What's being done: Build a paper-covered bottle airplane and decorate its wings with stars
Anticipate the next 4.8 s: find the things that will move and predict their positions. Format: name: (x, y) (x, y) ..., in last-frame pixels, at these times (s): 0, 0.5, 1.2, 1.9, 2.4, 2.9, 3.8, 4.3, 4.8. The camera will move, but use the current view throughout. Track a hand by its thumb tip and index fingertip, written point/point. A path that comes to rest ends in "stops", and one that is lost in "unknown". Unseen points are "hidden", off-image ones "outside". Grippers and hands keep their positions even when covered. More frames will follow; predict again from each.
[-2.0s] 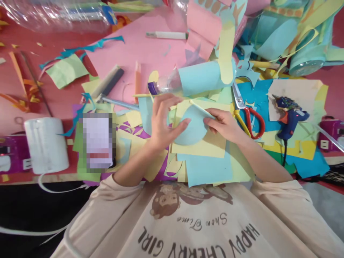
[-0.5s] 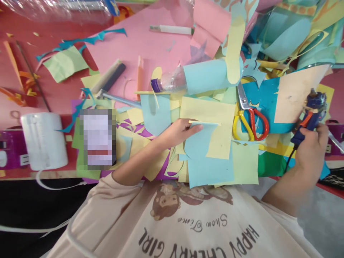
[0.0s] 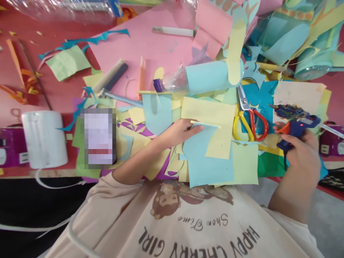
dark blue hot glue gun: (297, 125) (280, 126) (227, 117) (226, 119) (228, 119) (230, 117) (235, 116) (236, 114) (238, 114)
light blue paper wing with yellow tab: (198, 140) (198, 131) (194, 126) (194, 127) (194, 127) (194, 125) stops
left hand: (203, 127)/(185, 131) (198, 119)/(191, 127) (185, 114)/(198, 105) (182, 117)/(198, 105) (185, 116)/(198, 105) (189, 113)/(199, 104) stops
right hand: (280, 135)/(287, 130) (261, 132)/(261, 135) (213, 127)/(216, 129) (212, 129)/(216, 134) (215, 128)/(217, 132) (216, 128)/(221, 134) (219, 126)/(221, 129) (220, 124)/(223, 128) (220, 124)/(223, 126)

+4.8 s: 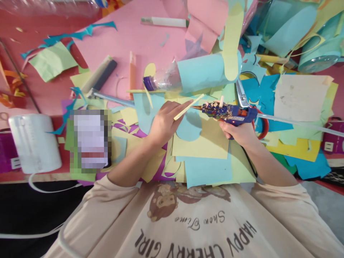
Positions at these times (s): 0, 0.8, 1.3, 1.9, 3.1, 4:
dark blue hot glue gun: (234, 114) (237, 112) (239, 110) (240, 109) (242, 108) (244, 106)
right hand: (217, 124)/(220, 126) (220, 121)/(225, 125) (221, 120)/(226, 125) (222, 120)/(227, 124) (223, 117)/(226, 122) (225, 116)/(230, 122)

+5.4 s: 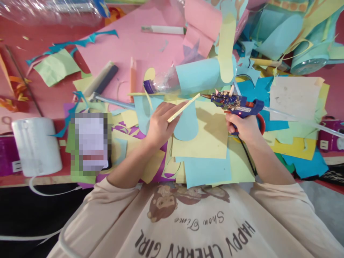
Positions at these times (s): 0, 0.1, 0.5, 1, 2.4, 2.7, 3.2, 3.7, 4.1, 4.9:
dark blue hot glue gun: (241, 105) (241, 105) (250, 107) (299, 118) (295, 118) stops
light blue paper wing with yellow tab: (186, 121) (186, 121) (187, 123) (191, 130) (226, 131) (235, 133) (228, 134) (232, 134) (234, 123) (228, 118)
blue paper-covered bottle airplane with yellow tail: (193, 77) (193, 77) (193, 77) (193, 77) (196, 82) (200, 102) (203, 111) (195, 117) (198, 117) (198, 118)
left hand: (180, 112)/(191, 103) (180, 113)/(191, 103) (182, 110)/(184, 114) (191, 115)/(172, 128) (174, 99)/(169, 74) (187, 129)/(188, 100) (196, 122)/(199, 100) (193, 128)/(192, 99) (199, 130)/(198, 104) (199, 132)/(197, 103)
right hand: (224, 116)/(228, 118) (224, 116)/(228, 119) (239, 123)/(240, 124) (296, 123)/(297, 129) (225, 120)/(230, 127) (231, 121)/(235, 126) (229, 122)/(226, 130) (223, 125)/(218, 129) (226, 112)/(227, 117) (219, 107)/(223, 111)

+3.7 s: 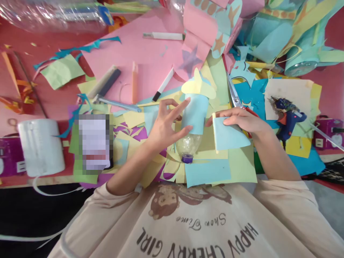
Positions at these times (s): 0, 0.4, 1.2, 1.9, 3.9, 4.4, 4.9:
light blue paper wing with yellow tab: (230, 133) (231, 123) (226, 117) (225, 118) hidden hidden (235, 108)
left hand: (192, 127)/(191, 100) (198, 130)/(196, 105) (198, 131)/(196, 104) (199, 131)/(197, 104) (200, 131)/(197, 105) (199, 132)/(196, 103) (195, 127)/(193, 101)
right hand: (221, 124)/(216, 128) (223, 112)/(225, 116) (218, 107)/(221, 111) (217, 108)/(220, 112) unknown

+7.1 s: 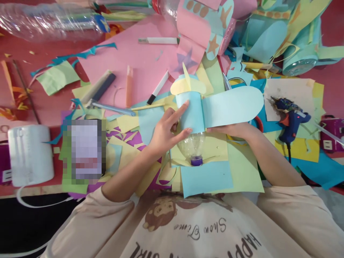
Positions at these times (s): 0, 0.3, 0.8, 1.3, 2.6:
light blue paper wing with yellow tab: (233, 107) (232, 107) (232, 103) (228, 97) (194, 64)
light blue paper wing with yellow tab: (150, 123) (150, 123) (150, 123) (155, 127) (186, 126)
blue paper-covered bottle airplane with yellow tail: (190, 115) (190, 115) (189, 112) (190, 108) (167, 70)
left hand: (192, 130)/(190, 102) (193, 129)/(189, 102) (190, 127)/(188, 108) (151, 108)/(152, 104) (196, 173)/(208, 137)
right hand: (204, 133)/(203, 107) (205, 132)/(202, 109) (208, 129)/(217, 137) (203, 144)/(192, 139) (200, 145)/(207, 135)

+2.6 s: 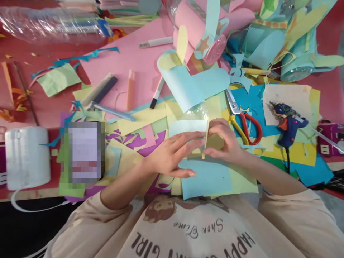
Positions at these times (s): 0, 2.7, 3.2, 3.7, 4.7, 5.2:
dark blue hot glue gun: (291, 124) (292, 121) (321, 121) (324, 131) (222, 148) (221, 147)
light blue paper wing with yellow tab: (187, 131) (192, 140) (190, 140) (190, 140) (192, 151) (191, 151)
left hand: (196, 178)/(208, 142) (190, 134)/(195, 136) (189, 131)/(182, 140) (189, 131)/(184, 140) (180, 139)/(199, 126) (180, 139)/(199, 126)
right hand: (200, 149)/(207, 140) (283, 137)/(294, 140) (313, 138)/(314, 132) (316, 136)/(314, 121) (207, 156)/(213, 162) (207, 156)/(215, 164)

